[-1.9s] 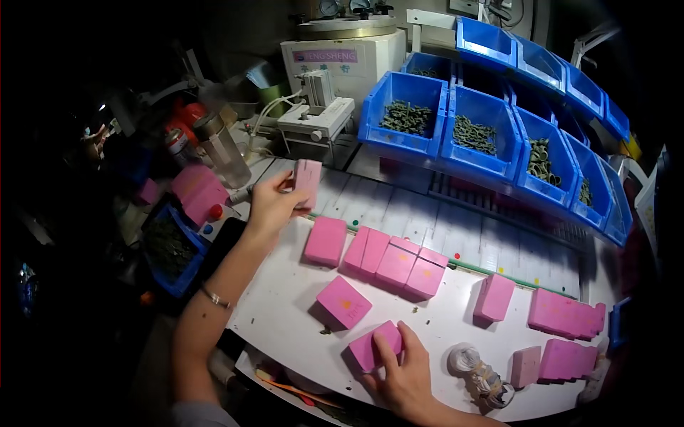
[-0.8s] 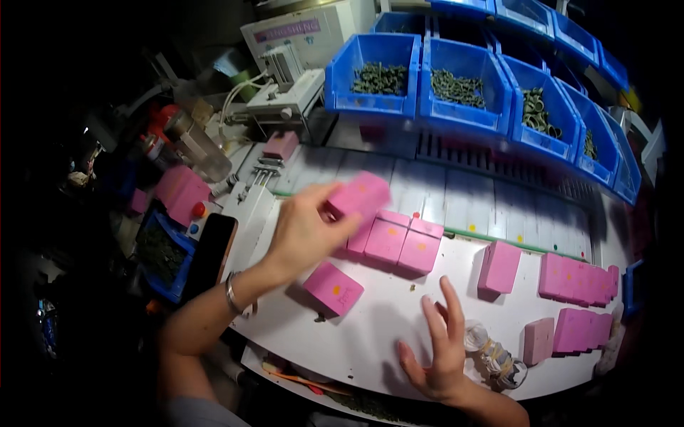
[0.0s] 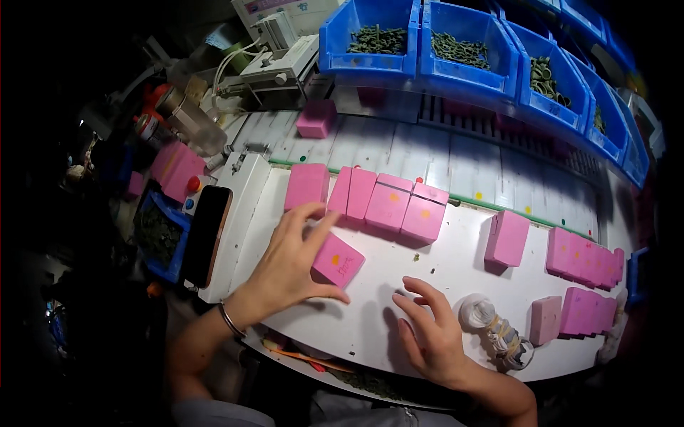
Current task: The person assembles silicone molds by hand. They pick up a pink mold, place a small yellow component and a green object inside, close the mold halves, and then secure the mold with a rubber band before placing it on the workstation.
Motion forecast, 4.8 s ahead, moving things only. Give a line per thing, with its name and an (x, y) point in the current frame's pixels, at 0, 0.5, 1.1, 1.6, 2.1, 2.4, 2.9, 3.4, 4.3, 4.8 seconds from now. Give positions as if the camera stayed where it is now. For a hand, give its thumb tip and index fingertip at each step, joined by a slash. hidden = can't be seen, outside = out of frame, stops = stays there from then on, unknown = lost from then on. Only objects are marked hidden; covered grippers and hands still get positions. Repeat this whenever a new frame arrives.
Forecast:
pink silicone mold with yellow dot: (338, 262) (395, 308) (406, 319) (425, 359) (406, 349) (425, 346) (421, 356) (429, 361) (420, 331) (428, 332)
tied cloth powder pouch: (496, 332) (496, 332) (496, 332) (517, 348) (482, 316) (504, 310) (452, 308) (449, 328) (506, 329) (425, 364)
left hand: (347, 302)/(347, 228) (393, 326)/(403, 275) (374, 271)/(421, 282) (410, 300)/(453, 293) (397, 287)/(432, 292) (418, 285)/(445, 290) (420, 287)/(445, 289) (427, 284)/(454, 283) (414, 300)/(415, 273) (427, 343)/(410, 300)
right hand: (404, 322)/(399, 296) (392, 334)/(422, 256) (396, 389)/(404, 375) (462, 287)/(432, 316) (497, 325)/(506, 284) (503, 336)/(512, 304) (469, 341)/(460, 311) (447, 350)/(436, 332) (503, 351)/(513, 306) (460, 382)/(422, 344)

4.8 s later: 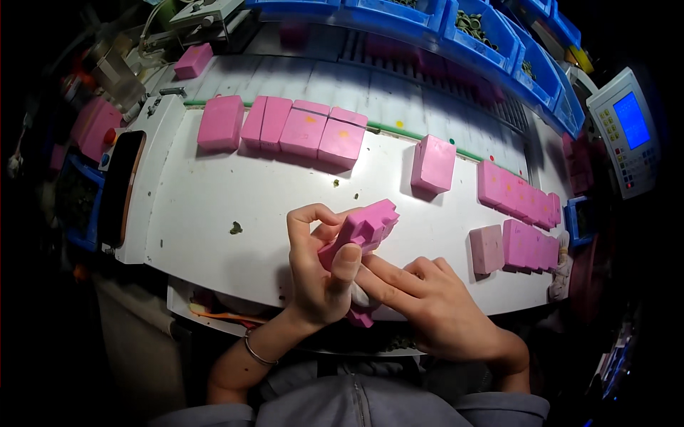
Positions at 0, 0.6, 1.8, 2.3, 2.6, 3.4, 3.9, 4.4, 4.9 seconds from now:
pink silicone mold with yellow dot: (360, 240) (353, 243) (390, 252) (362, 229) (328, 200) (238, 47) (238, 54) stops
dusty pink silicone mold: (486, 250) (486, 250) (486, 250) (486, 250) (486, 250) (486, 250) (484, 248) (482, 246) (413, 269)
tied cloth powder pouch: (364, 295) (366, 282) (444, 250) stops
left hand: (361, 258)/(334, 220) (327, 214)/(335, 205) (355, 261)/(374, 209) (349, 270)/(362, 213) (305, 182)/(332, 209) (252, 72)/(233, 60) (246, 106)/(230, 87) (431, 236)/(439, 187) (414, 261)/(418, 251)
right hand: (409, 315)/(356, 270) (406, 306)/(365, 268) (378, 295)/(397, 226) (356, 271)/(370, 220) (343, 245)/(363, 177) (343, 247)/(341, 214) (458, 244)/(468, 205) (477, 280)/(493, 214) (381, 303)/(436, 255)

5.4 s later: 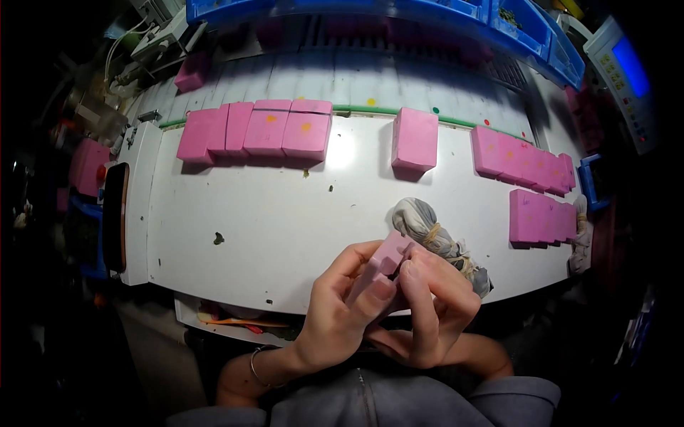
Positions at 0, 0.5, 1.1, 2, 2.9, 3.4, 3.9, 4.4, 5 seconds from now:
dusty pink silicone mold: (387, 269) (351, 266) (342, 258) (298, 248) (312, 245) (350, 270) (345, 284) (356, 294) (360, 275)
left hand: (392, 280)/(394, 248) (279, 218)/(360, 212) (263, 243)/(340, 210) (209, 250)/(283, 198) (359, 303)/(281, 204) (327, 260)/(364, 240) (292, 259)/(368, 253) (326, 345)/(374, 276) (369, 314)/(357, 238)
right hand: (355, 321)/(401, 268) (351, 347)/(366, 344) (371, 320)/(378, 302) (344, 301)/(350, 285) (359, 283)/(368, 252) (375, 307)/(353, 279) (372, 327)/(348, 312) (361, 317)/(364, 249) (362, 295)/(362, 241)

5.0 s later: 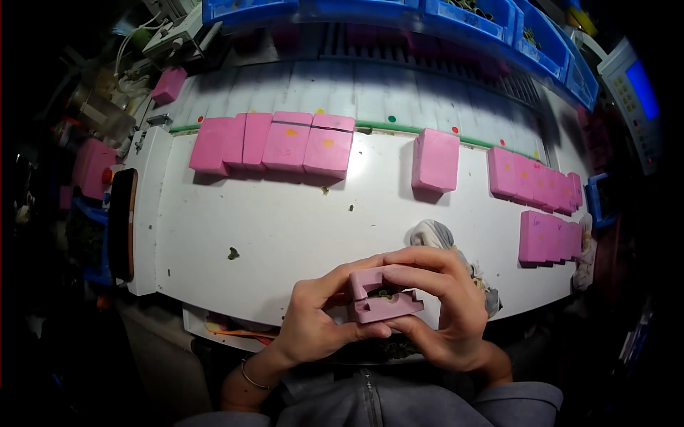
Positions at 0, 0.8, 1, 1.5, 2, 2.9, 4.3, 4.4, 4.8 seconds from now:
dusty pink silicone mold: (383, 296) (254, 310) (162, 346) (152, 347) (151, 339) (145, 339) stops
thick pink silicone mold: (436, 161) (436, 161) (436, 161) (436, 161) (436, 161) (437, 159) (342, 280) (337, 282) (349, 282)
green wax ring: hidden hidden hidden hidden hidden hidden (339, 278) (339, 279) (369, 278)
left hand: (390, 334)/(380, 260) (222, 308)/(232, 277) (145, 348)/(154, 329) (151, 336)/(153, 336) (151, 339)/(141, 332) (373, 262)/(335, 192) (347, 307)/(327, 239) (346, 309)/(327, 241) (350, 305)/(329, 240)
right hand: (386, 317)/(392, 268) (419, 279)/(422, 232) (406, 272)/(396, 253) (396, 276)/(385, 262) (388, 279)/(376, 268) (437, 190)/(445, 126) (350, 304)/(355, 258) (346, 306)/(350, 255) (359, 312)/(370, 249)

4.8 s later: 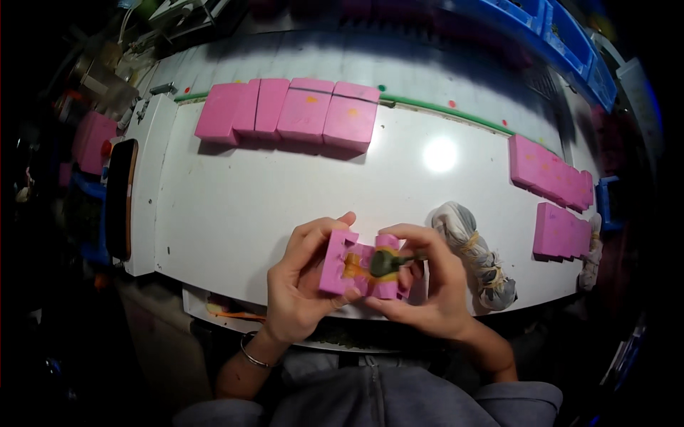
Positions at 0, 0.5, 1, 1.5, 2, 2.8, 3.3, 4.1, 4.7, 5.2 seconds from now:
thick pink silicone mold: (361, 266) (397, 254) (380, 255) (363, 237) stops
green wax ring: (385, 263) (428, 245) (400, 228) (441, 223) (416, 262) (369, 284) (364, 291) hidden hidden hidden
small yellow and pink mold insert: (387, 288) (423, 246) (449, 210) (441, 216) (430, 223) (430, 223) (430, 223) (430, 223) (419, 236) (429, 285)
larger yellow and pink mold insert: (387, 243) hidden hidden hidden (394, 278) (317, 310) (319, 302) (340, 274) (369, 271) (406, 285)
left hand: (362, 290)/(342, 220) (400, 280)/(391, 216) (393, 255)/(388, 232) (423, 268)/(432, 244) (379, 293)/(353, 266) (359, 289)/(354, 269) (354, 290)/(353, 274) (356, 277)/(351, 244) (366, 284)/(368, 248) (390, 297)/(399, 274)
right hand: (372, 299)/(387, 231) (432, 251)/(418, 231) (453, 208)/(441, 211) (440, 227)/(423, 207) (430, 242)/(394, 239) (405, 298)/(406, 283) (395, 327)/(403, 333) outside (412, 244)/(421, 223) (434, 292)/(435, 266)

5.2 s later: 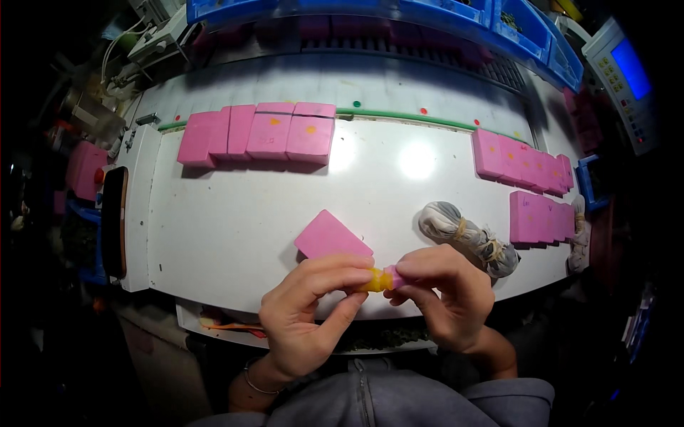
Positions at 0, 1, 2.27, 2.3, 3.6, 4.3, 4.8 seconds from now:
thick pink silicone mold: (331, 238) (342, 248) (353, 242) (359, 244) (354, 250) (349, 246) (352, 244)
tied cloth powder pouch: (468, 237) (468, 237) (468, 237) (468, 237) (443, 230) (371, 245) (466, 200)
small yellow and pink mold insert: (391, 279) (443, 231) hidden hidden (388, 237) stops
larger yellow and pink mold insert: (370, 281) hidden hidden hidden (401, 254) stops
left hand: (358, 293)/(361, 271) (359, 283)/(348, 224) (360, 263)/(350, 213) (364, 265)/(354, 219) (370, 298)/(346, 222) (370, 300)/(341, 206) (367, 284)/(363, 218)
right hand: (401, 287)/(395, 261) (439, 243)/(446, 208) (355, 202)/(360, 180) (363, 218)/(377, 180) (463, 259)/(450, 212) (392, 289)/(353, 257) (459, 222)/(446, 189)

